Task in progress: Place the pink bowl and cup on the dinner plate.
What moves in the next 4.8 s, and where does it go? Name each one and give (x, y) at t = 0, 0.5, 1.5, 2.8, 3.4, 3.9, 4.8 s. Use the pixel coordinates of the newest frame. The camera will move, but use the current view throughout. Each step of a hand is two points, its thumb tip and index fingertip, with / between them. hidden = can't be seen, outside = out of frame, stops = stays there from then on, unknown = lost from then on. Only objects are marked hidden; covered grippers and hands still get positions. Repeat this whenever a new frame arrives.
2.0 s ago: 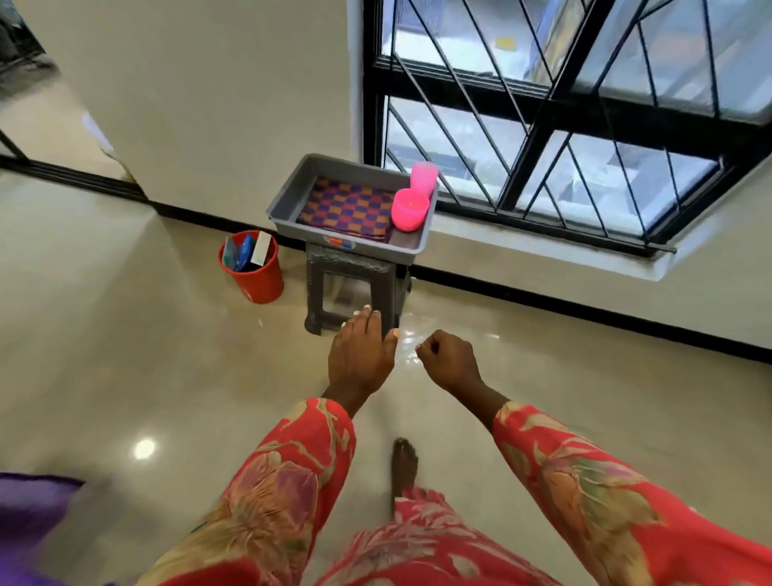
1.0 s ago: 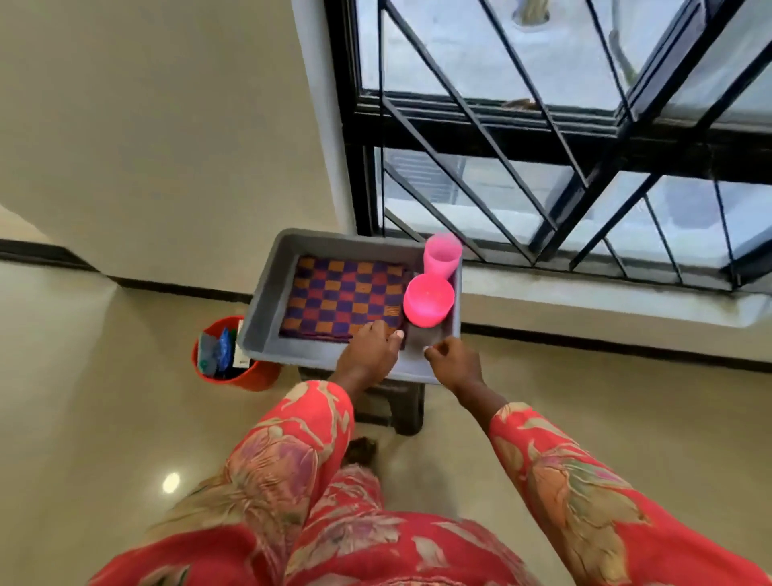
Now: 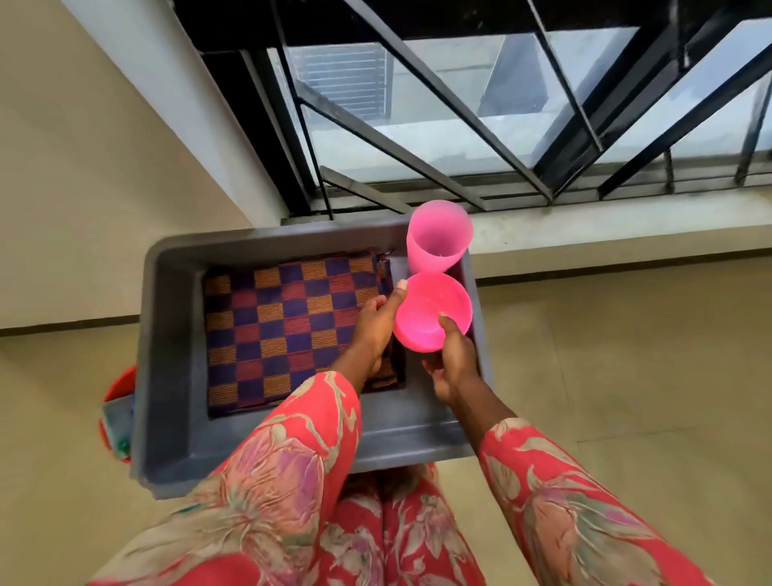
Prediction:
pink plastic bowl: (432, 311) (432, 326) outside hidden hidden hidden hidden
left hand: (409, 280)/(401, 304) (404, 338)/(407, 318) outside unknown
right hand: (437, 319)/(435, 320) (444, 343)/(448, 331) outside unknown

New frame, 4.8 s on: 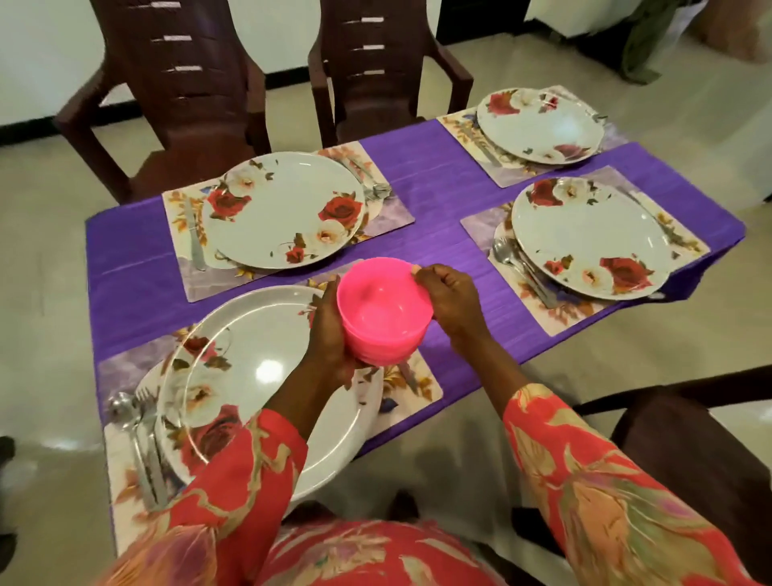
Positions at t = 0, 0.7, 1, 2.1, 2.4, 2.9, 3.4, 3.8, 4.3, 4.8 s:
pink plastic bowl: (385, 303) (479, 266) (555, 207) (574, 199) (575, 198) (577, 195) (577, 195) (577, 195) (577, 195) hidden
pink plastic bowl: hidden (472, 307) (504, 271) (530, 207) (532, 205) (538, 201) (525, 208) (454, 247) (303, 287) (302, 299)
pink plastic bowl: hidden hidden hidden hidden hidden hidden hidden hidden (320, 337) (202, 373)
left hand: (351, 276)/(383, 284) (442, 242)/(474, 258) (475, 229)/(500, 245) (513, 180)/(522, 183) (514, 181)/(527, 181) (516, 176)/(531, 177) (499, 188)/(510, 189) (422, 230)/(434, 230) (254, 303)/(274, 299) (134, 369)/(161, 352)
right hand: (411, 269)/(415, 288) (506, 239)/(501, 244) (582, 196)/(583, 197) (607, 191)/(602, 192) (605, 186)/(604, 188) (618, 169)/(632, 166) (551, 157)/(544, 171) (467, 224)/(456, 219) (326, 255)/(319, 259) (330, 286)/(327, 279)

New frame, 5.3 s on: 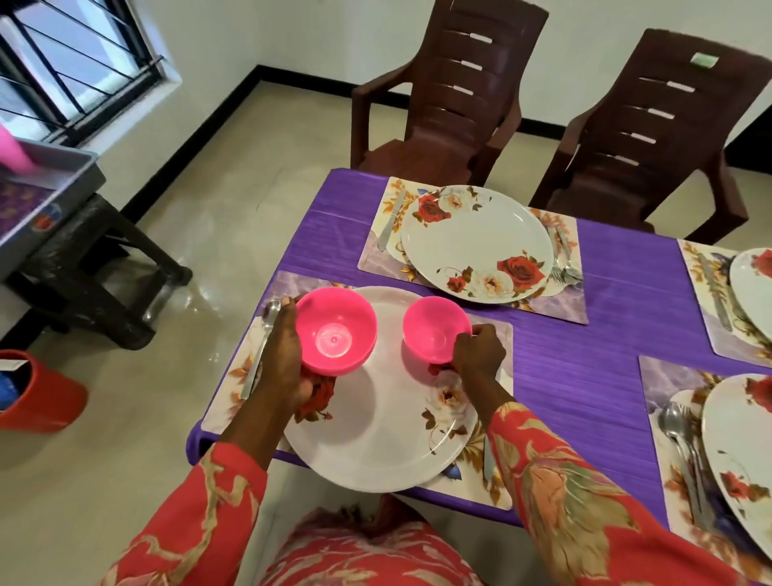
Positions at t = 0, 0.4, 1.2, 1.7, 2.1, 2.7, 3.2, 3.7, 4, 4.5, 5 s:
pink plastic bowl: (334, 330) (345, 333) (346, 333) (270, 306) (183, 270) (102, 203) (195, 126) (298, 113) (352, 98) (415, 105) (479, 134)
left hand: (294, 296)/(319, 295) (311, 300)/(329, 298) (313, 300)/(330, 299) (237, 279)/(255, 277) (146, 237)/(169, 237) (44, 165)/(88, 175) (156, 80)/(190, 101) (282, 67)/(300, 92) (354, 56)/(362, 75) (429, 67)/(431, 95) (504, 95)/(497, 123)
right hand: (469, 335)/(470, 332) (463, 334)/(467, 333) (438, 284)/(434, 282) (290, 283)/(291, 278) (203, 259)/(212, 252) (136, 193)/(133, 182) (219, 115)/(221, 118) (316, 103)/(317, 106) (368, 94)/(364, 92) (428, 96)/(421, 87) (492, 130)/(487, 130)

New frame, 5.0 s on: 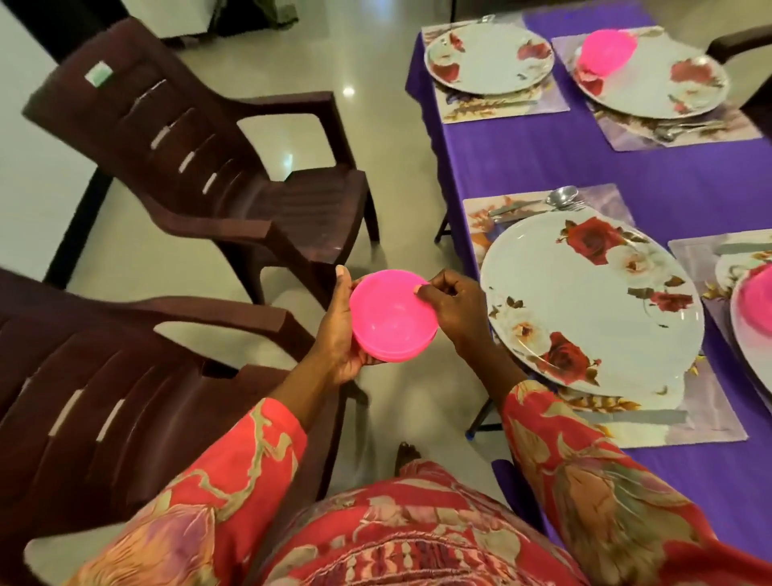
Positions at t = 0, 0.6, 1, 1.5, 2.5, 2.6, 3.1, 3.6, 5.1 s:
pink plastic bowl: (393, 314) (509, 250) (565, 209) (650, 240) (668, 319) (669, 313) stops
pink plastic bowl: hidden hidden (531, 232) (574, 190) (587, 193) (588, 192) (586, 170) (546, 113) (532, 53)
left hand: (342, 273)/(387, 283) (486, 189)/(520, 215) (562, 148)/(581, 191) (595, 139)/(602, 159) (603, 155)/(618, 159) (604, 152)/(619, 156) (596, 128)/(610, 127) (551, 73)/(560, 75) (515, 37)/(525, 33)
right hand: (418, 286)/(424, 293) (549, 229)/(549, 241) (605, 204)/(601, 210) (678, 262)/(666, 261) (688, 339)/(682, 367) (704, 335)/(697, 369) (627, 169)/(624, 164) (563, 121)/(575, 111) (546, 55)/(553, 63)

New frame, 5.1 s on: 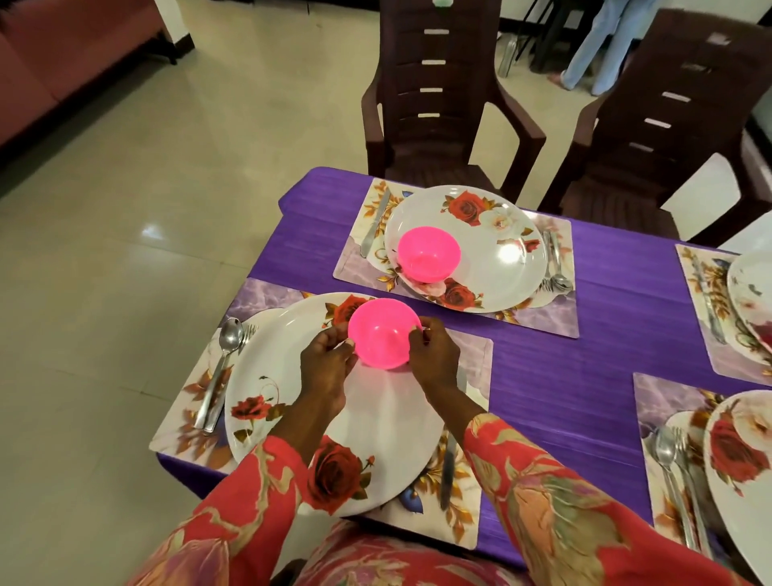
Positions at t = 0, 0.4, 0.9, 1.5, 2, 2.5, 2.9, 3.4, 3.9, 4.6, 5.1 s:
left hand: (353, 341)/(351, 323) (354, 338)/(350, 320) (419, 333)/(421, 325) (714, 417)/(731, 439) outside outside outside outside outside outside outside
right hand: (417, 327)/(417, 319) (414, 324)/(418, 317) (485, 354)/(479, 360) (762, 465)/(733, 453) outside outside outside outside outside outside outside

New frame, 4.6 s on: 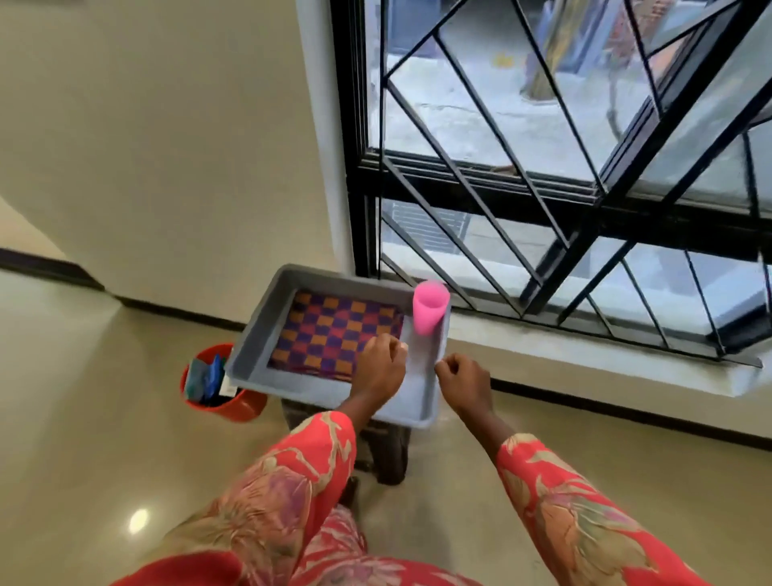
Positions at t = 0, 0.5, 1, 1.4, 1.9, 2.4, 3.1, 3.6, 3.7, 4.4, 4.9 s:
tall pink plastic cup: (429, 307) (429, 307) (431, 306) (428, 311) (421, 299) (399, 292) (314, 404) outside outside outside hidden
left hand: (399, 343)/(395, 351) (394, 275)/(392, 285) (417, 285)/(416, 288) (412, 300)/(414, 293) (410, 309)/(407, 283) (409, 293)/(395, 254) (254, 419)/(325, 358) outside outside outside unknown
right hand: (441, 363)/(443, 377) (423, 296)/(430, 299) (441, 292)/(460, 293) (437, 306)/(441, 301) (442, 286)/(440, 278) (425, 250)/(416, 252) (340, 371)/(337, 366) outside outside unknown

